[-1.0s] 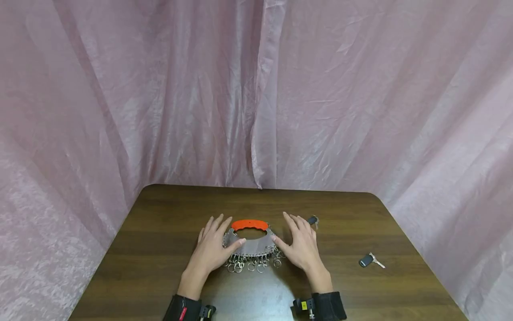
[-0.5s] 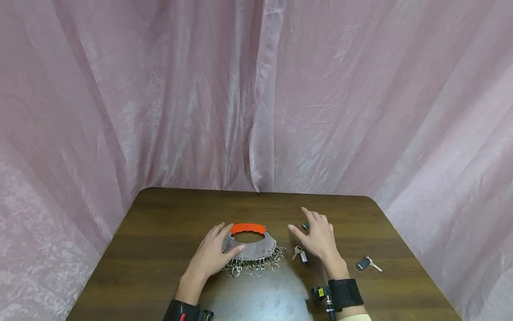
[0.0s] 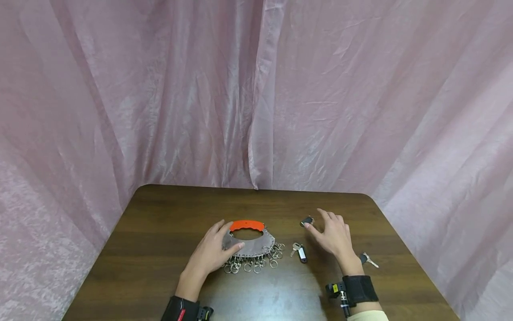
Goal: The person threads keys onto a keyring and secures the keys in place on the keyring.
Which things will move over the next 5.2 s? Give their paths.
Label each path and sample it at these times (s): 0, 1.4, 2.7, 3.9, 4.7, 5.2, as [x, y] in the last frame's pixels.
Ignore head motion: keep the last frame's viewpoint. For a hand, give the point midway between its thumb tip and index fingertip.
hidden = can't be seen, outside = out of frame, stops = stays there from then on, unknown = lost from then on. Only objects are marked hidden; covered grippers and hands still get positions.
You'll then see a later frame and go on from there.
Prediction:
silver key with black tag: [367, 259] hidden [365, 255] [361, 251] [349, 245] [336, 248]
right hand: [309, 216] [340, 235] [360, 250] [355, 250] [343, 244] [332, 242]

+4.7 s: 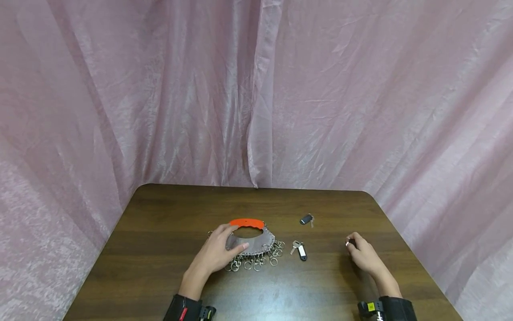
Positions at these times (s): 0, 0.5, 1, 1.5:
silver key with black tag: [349, 243] [336, 245] [329, 246] [322, 244]
left hand: [240, 234] [240, 234] [242, 230] [253, 233]
right hand: [343, 241] [332, 240] [327, 239] [320, 237]

